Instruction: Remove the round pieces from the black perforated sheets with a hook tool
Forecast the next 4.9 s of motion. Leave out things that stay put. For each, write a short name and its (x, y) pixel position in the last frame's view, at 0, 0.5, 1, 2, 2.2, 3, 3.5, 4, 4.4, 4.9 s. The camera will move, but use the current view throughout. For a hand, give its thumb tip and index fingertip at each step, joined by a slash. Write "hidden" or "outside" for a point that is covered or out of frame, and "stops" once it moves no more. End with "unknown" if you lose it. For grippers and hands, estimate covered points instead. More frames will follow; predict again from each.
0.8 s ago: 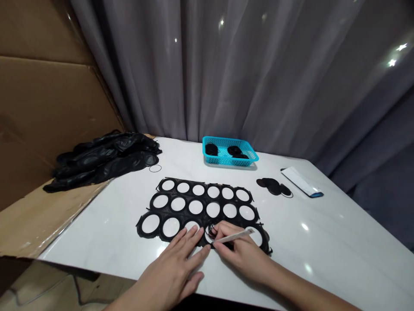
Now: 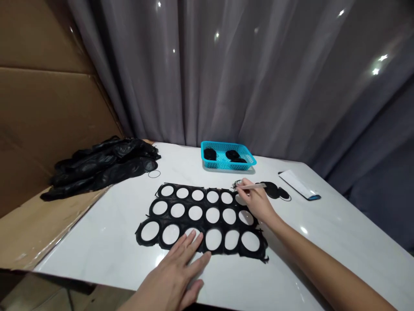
white hook tool: (252, 187) (214, 213) (211, 232) (211, 206) (212, 208) (219, 177) (211, 190) (210, 207) (222, 163) (196, 191)
bunch of thin black rings: (237, 185) (197, 225) (193, 237) (193, 212) (194, 212) (210, 180) (196, 194) (197, 194) (212, 168) (181, 194)
left hand: (195, 275)/(211, 255) (180, 276)/(189, 250) (178, 277)/(190, 254) (190, 245)/(194, 223) (190, 245)/(194, 224) (188, 247)/(195, 225) (194, 224)/(197, 203) (193, 224)/(197, 204) (192, 225)/(196, 205) (181, 225)/(181, 203)
right hand: (237, 186)/(244, 193) (200, 225)/(207, 226) (196, 242)/(201, 248) (198, 216)/(204, 219) (199, 217)/(204, 219) (214, 179)/(216, 183) (200, 197)/(203, 200) (200, 204)/(200, 209) (213, 164)/(216, 168) (185, 197)/(188, 199)

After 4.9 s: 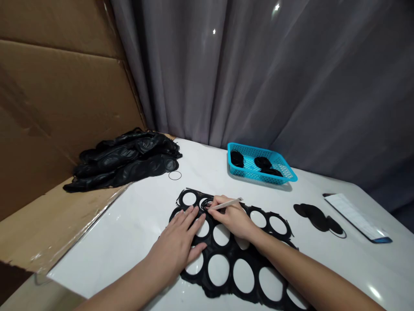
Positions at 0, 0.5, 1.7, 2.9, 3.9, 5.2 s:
white hook tool: (225, 205) (224, 213) (245, 209) (248, 217) (207, 199) (224, 230)
bunch of thin black rings: (206, 206) (206, 206) (221, 232) (227, 238) (190, 198) (199, 228)
left hand: (203, 242)/(205, 215) (203, 242)/(206, 216) (211, 219)/(214, 216) (202, 217)/(204, 227) (185, 226)/(187, 210) (188, 266)/(201, 240)
right hand: (211, 209)/(214, 213) (210, 213)/(212, 218) (225, 218)/(233, 221) (242, 227)/(240, 224) (191, 206)/(196, 208) (206, 236)/(211, 241)

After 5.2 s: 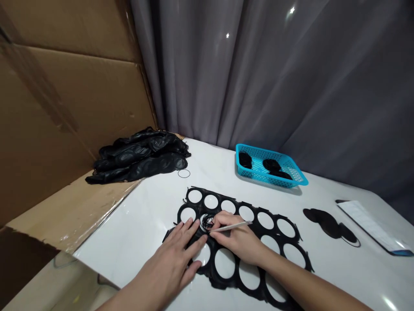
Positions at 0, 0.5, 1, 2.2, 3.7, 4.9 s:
white hook tool: (231, 226) (234, 208) (209, 214) (213, 202) (226, 197) (231, 285)
bunch of thin black rings: (207, 223) (215, 196) (189, 215) (195, 194) (213, 186) (199, 256)
left hand: (196, 258)/(208, 234) (195, 257)/(208, 237) (186, 256)/(188, 235) (184, 256)/(189, 236) (168, 291)/(178, 270) (190, 303)/(201, 278)
right hand: (214, 231)/(218, 235) (226, 201)/(226, 207) (194, 224)/(197, 227) (206, 196)/(207, 201) (217, 195)/(219, 202) (208, 279)/(211, 288)

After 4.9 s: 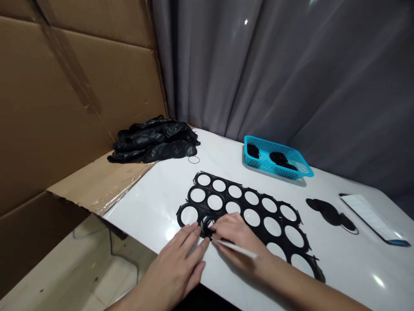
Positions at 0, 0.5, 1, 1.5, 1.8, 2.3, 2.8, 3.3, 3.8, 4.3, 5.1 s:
white hook tool: (235, 248) (275, 186) (299, 199) (294, 207) (287, 211) (288, 214) (288, 215) (325, 206) (342, 203) (344, 204) (341, 205)
bunch of thin black rings: (208, 225) (252, 180) (283, 209) (281, 211) (279, 209) (277, 209) (282, 212) (309, 202) (311, 190) (317, 191) (319, 196)
left hand: (199, 260)/(209, 242) (197, 254)/(207, 240) (270, 216)/(277, 199) (252, 210)/(257, 204) (224, 239)/(236, 212) (221, 250)/(232, 207) (226, 239)/(236, 200) (286, 203)/(292, 187) (286, 193)/(283, 185) (288, 188)/(286, 183) (296, 195)/(291, 188)
right hand: (215, 243)/(217, 249) (253, 185)/(260, 192) (276, 208)/(282, 210) (284, 213)/(284, 214) (278, 215)/(280, 216) (276, 221)/(279, 224) (281, 225)/(281, 225) (320, 219)/(312, 218) (331, 210)/(331, 211) (333, 210)/(334, 211) (331, 211)/(325, 210)

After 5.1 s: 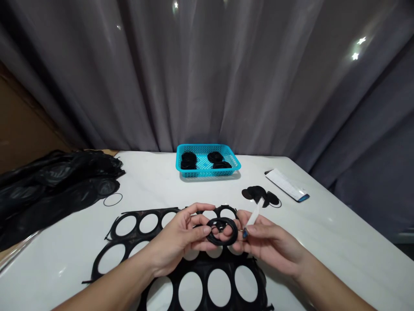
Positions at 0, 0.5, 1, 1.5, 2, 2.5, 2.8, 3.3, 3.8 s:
white hook tool: (254, 217) (246, 219) (235, 224) (233, 220) (232, 221) (231, 224) (234, 223) (255, 202) (249, 210)
bunch of thin black rings: (222, 232) (215, 229) (174, 151) (184, 139) (191, 155) stops
left hand: (214, 226)/(215, 210) (208, 218)/(211, 205) (179, 146)/(177, 139) (189, 141)/(187, 139) (195, 150)/(193, 148) (192, 156)/(191, 153) (195, 154)/(193, 151) (220, 264)/(230, 237) (231, 272)/(232, 240)
right hand: (246, 230)/(245, 227) (239, 229)/(238, 224) (230, 239)/(227, 237) (225, 240)/(222, 236) (225, 243)/(222, 238) (224, 244)/(224, 239) (226, 239)/(227, 237) (235, 208)/(238, 211) (233, 218)/(235, 220)

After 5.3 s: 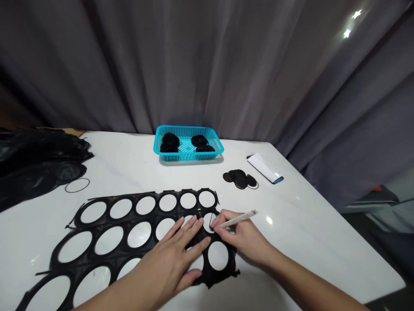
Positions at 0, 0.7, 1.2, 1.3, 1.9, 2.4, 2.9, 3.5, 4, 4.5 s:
white hook tool: (235, 220) (234, 229) (238, 231) (237, 228) (252, 186) (253, 261) (252, 268) (268, 207) (227, 271) (226, 279)
a few thin black rings: (212, 220) (215, 220) (216, 220) (216, 220) (238, 182) (219, 257) (220, 257) (247, 206) (194, 269) (194, 270)
left hand: (196, 270)/(212, 240) (196, 267)/(214, 238) (195, 267)/(214, 239) (195, 268)/(214, 240) (197, 268)/(213, 240) (193, 307)/(218, 276) (194, 306)/(223, 281) outside/(220, 285) outside/(195, 293) outside/(196, 294)
right hand: (216, 228)/(217, 233) (216, 232)/(221, 238) (217, 233)/(221, 239) (217, 232)/(223, 237) (241, 186)/(240, 189) (228, 268)/(230, 276) (228, 271)/(232, 282) (250, 201)/(248, 208) (202, 280)/(205, 292) (202, 285)/(205, 298)

